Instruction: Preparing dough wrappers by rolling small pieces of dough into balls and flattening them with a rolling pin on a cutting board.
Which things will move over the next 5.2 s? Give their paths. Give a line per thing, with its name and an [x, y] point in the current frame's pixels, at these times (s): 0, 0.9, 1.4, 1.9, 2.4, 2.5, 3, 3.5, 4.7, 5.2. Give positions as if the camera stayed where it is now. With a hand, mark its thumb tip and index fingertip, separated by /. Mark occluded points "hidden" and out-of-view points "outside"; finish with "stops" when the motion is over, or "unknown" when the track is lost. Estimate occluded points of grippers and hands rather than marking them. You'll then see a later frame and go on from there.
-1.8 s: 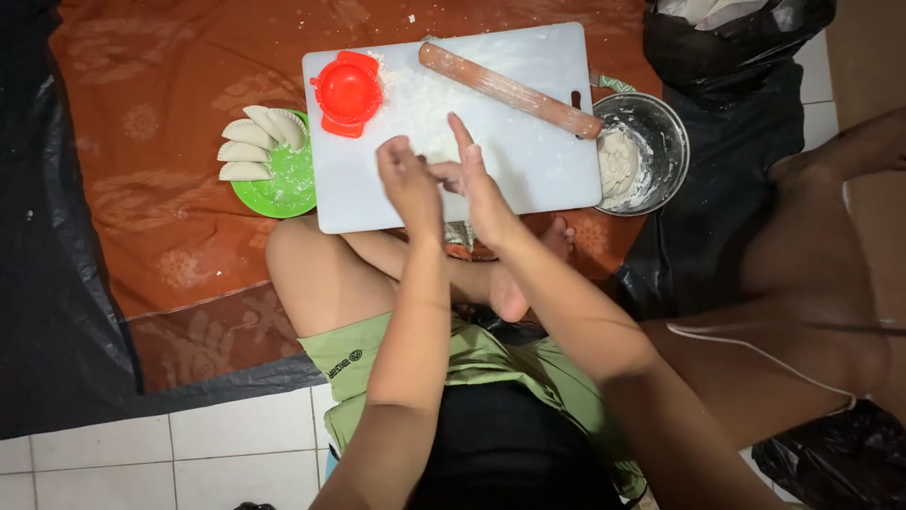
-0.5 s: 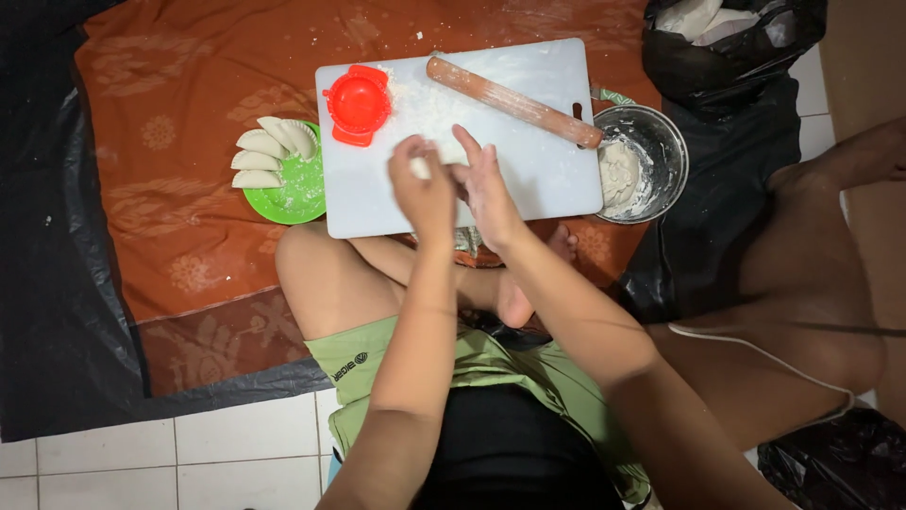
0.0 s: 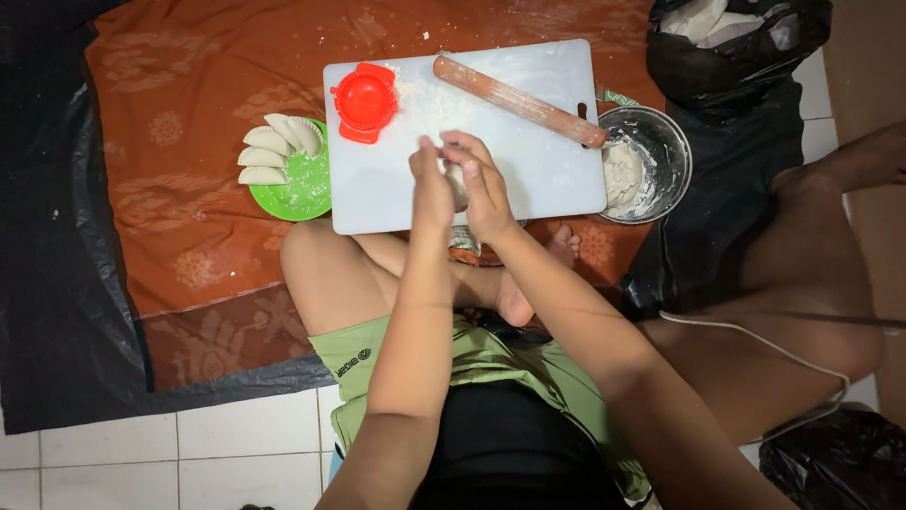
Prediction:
small white dough ball: [454, 181] [461, 174] [465, 169] [517, 148] [420, 179] [427, 182] [502, 164] hidden hidden [432, 184]
left hand: [421, 137]/[437, 147] [405, 140]/[412, 141] [444, 142]/[441, 133] [476, 147]/[461, 128] [403, 146]/[411, 158] [413, 145]/[427, 164] [448, 139]/[468, 132] [473, 135]/[462, 114] [481, 146]/[490, 122] [400, 142]/[448, 168]
right hand: [473, 158]/[434, 152] [491, 152]/[446, 118] [481, 158]/[459, 174] [495, 125]/[499, 152] [486, 170]/[445, 161] [485, 184]/[446, 153] [481, 150]/[489, 161] [514, 124]/[481, 115] [535, 133]/[504, 135] [493, 196]/[451, 160]

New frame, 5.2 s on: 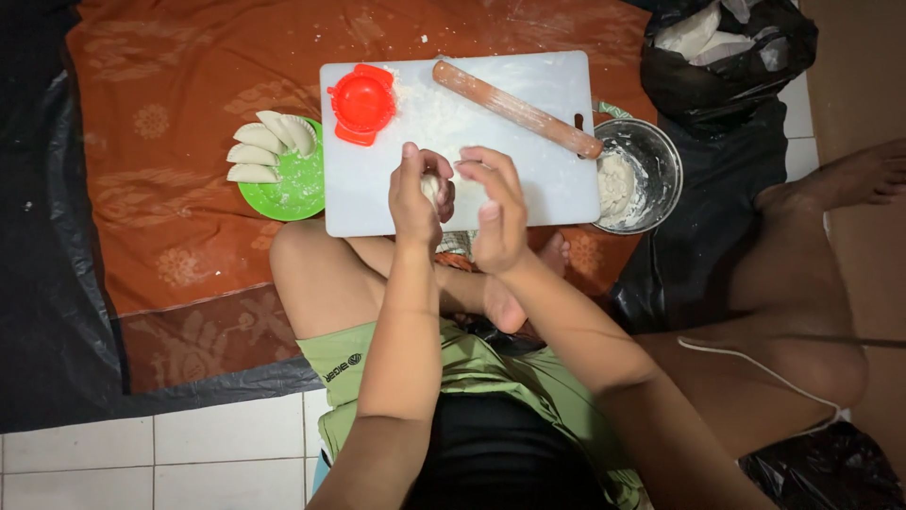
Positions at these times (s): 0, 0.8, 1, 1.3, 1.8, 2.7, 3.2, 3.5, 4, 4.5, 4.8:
small white dough ball: [430, 188] [523, 175] [509, 176] [487, 182] [450, 191] [460, 166] [445, 196] [507, 190] [474, 190] [444, 191] [497, 179]
left hand: [401, 146]/[447, 173] [442, 152]/[474, 145] [456, 157]/[468, 141] [413, 158]/[418, 156] [409, 157]/[451, 175] [442, 174]/[452, 156] [397, 160]/[445, 171] [444, 157]/[467, 161] [466, 160]/[456, 145] [405, 151]/[441, 166] [448, 154]/[456, 143]
right hand: [494, 201]/[452, 165] [487, 154]/[508, 178] [533, 133]/[510, 159] [481, 183]/[448, 143] [471, 191]/[445, 172] [488, 152]/[486, 136] [485, 198]/[450, 165] [486, 176]/[490, 174] [491, 153]/[451, 160] [480, 214]/[437, 165] [480, 163]/[480, 177]

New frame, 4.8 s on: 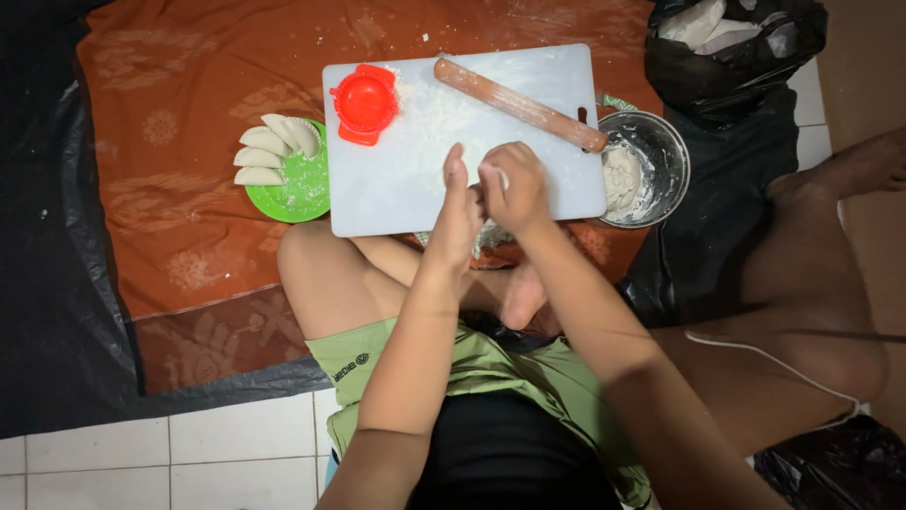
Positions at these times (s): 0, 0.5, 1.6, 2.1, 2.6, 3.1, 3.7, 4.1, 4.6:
small white dough ball: [501, 178] hidden [474, 181] [427, 196] [512, 180] [514, 181] [518, 181] [520, 181] [413, 187]
left hand: [451, 155]/[459, 144] [457, 158]/[450, 141] [451, 162]/[467, 146] [397, 160]/[432, 174] [451, 162]/[465, 173] [429, 161]/[437, 168] [444, 164]/[445, 171] [431, 168]/[463, 170] [393, 163]/[407, 171]
right hand: [483, 164]/[484, 177] [487, 153]/[463, 152] [510, 145]/[469, 152] [489, 197]/[450, 171] [488, 169]/[498, 159] [516, 150]/[485, 125] [468, 184]/[466, 204] [489, 170]/[502, 190] [489, 186]/[426, 199]

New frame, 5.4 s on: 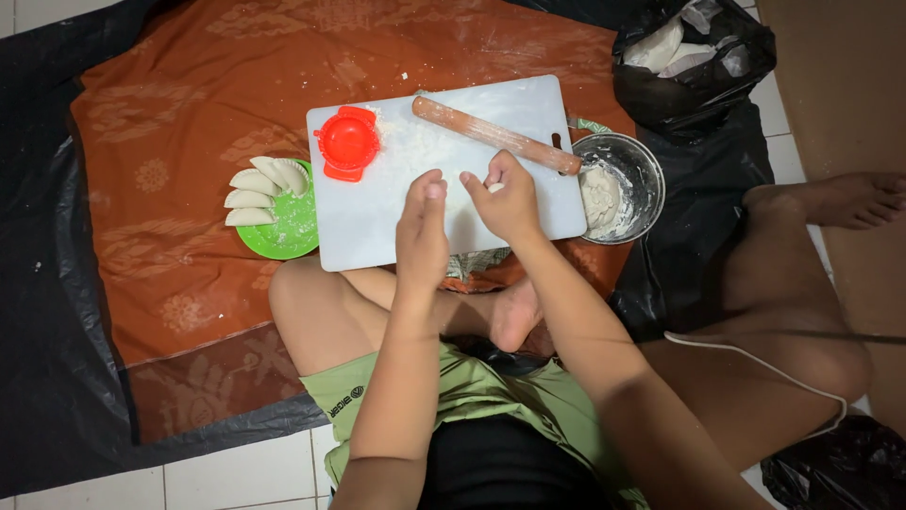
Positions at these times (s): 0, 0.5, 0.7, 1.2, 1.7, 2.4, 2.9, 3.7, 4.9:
small white dough ball: [495, 186] [410, 207] [421, 205] [449, 199] [477, 193] [439, 224] [488, 195] hidden [465, 209]
left hand: [433, 182]/[438, 169] [423, 188]/[416, 179] [407, 190]/[416, 192] [430, 179]/[443, 164] [457, 188]/[454, 175] [410, 181]/[440, 190] [437, 185]/[457, 177] [391, 181]/[408, 218] [453, 189]/[450, 171]
right hand: [468, 172]/[497, 177] [485, 159]/[444, 158] [482, 173]/[443, 173] [469, 194]/[465, 208] [495, 164]/[481, 172] [456, 228]/[424, 205] [452, 182]/[475, 175] [433, 207]/[420, 193] [491, 166]/[469, 171]

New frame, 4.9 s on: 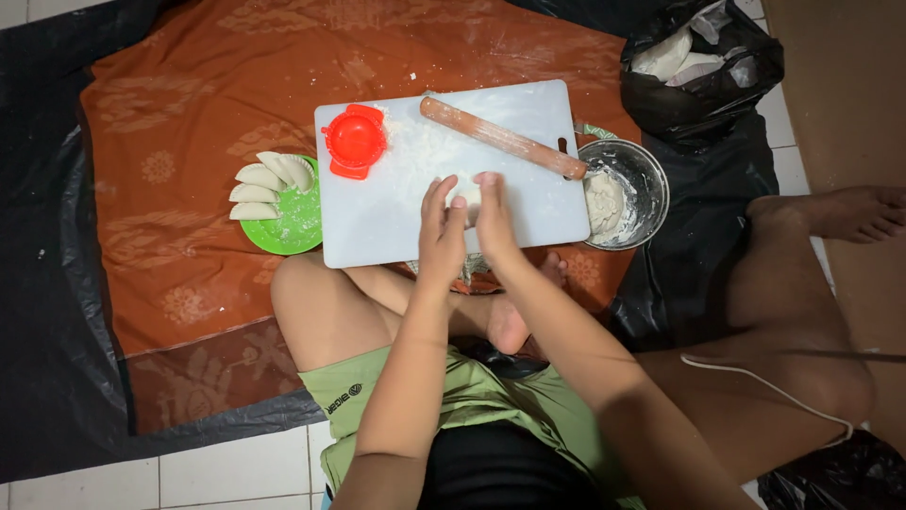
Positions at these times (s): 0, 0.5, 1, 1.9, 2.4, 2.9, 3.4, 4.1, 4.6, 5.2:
small white dough ball: [471, 213] [414, 218] hidden hidden [444, 227] [499, 213] [430, 202] [474, 205] [502, 206] [416, 207]
left hand: [460, 192]/[457, 175] [433, 195]/[431, 214] [419, 182]/[444, 184] [443, 200]/[444, 188] [412, 188]/[439, 209] [459, 191]/[461, 193] [447, 179]/[442, 171] [432, 173]/[450, 173] [454, 184]/[467, 172] [430, 183]/[437, 189]
right hand: [498, 171]/[476, 175] [462, 215]/[445, 214] [475, 214]/[463, 216] [494, 182]/[477, 166] [474, 229]/[456, 183] [469, 209]/[506, 191] [481, 203]/[471, 164] [467, 219]/[460, 212] [514, 167]/[507, 174] [498, 211]/[463, 192]

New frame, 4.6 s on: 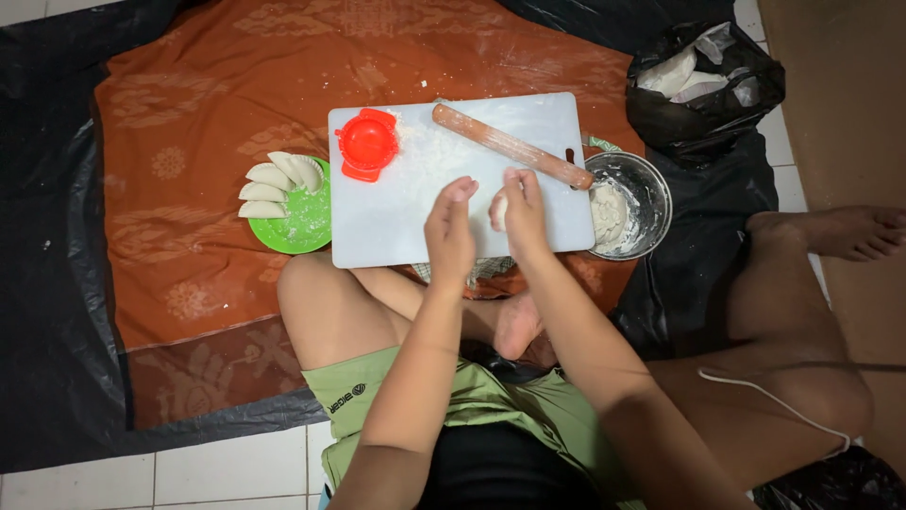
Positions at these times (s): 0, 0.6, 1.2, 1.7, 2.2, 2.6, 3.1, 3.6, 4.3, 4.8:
small white dough ball: [501, 211] [417, 208] [498, 209] [479, 216] [474, 211] [469, 207] [463, 202] [442, 227] [503, 211] [411, 222]
left hand: [456, 186]/[468, 175] [431, 185]/[439, 192] [434, 174]/[474, 166] [465, 192]/[471, 179] [421, 186]/[436, 211] [426, 182]/[446, 189] [467, 202]/[469, 180] [420, 196]/[449, 212] [446, 194]/[452, 190] [421, 194]/[426, 203]
right hand: [513, 172]/[506, 180] [499, 212]/[465, 194] [517, 190]/[490, 196] [507, 187]/[480, 181] [474, 241]/[440, 207] [461, 203]/[462, 218] [486, 186]/[474, 192] [469, 244]/[451, 199] [472, 199]/[490, 218] [488, 197]/[444, 182]

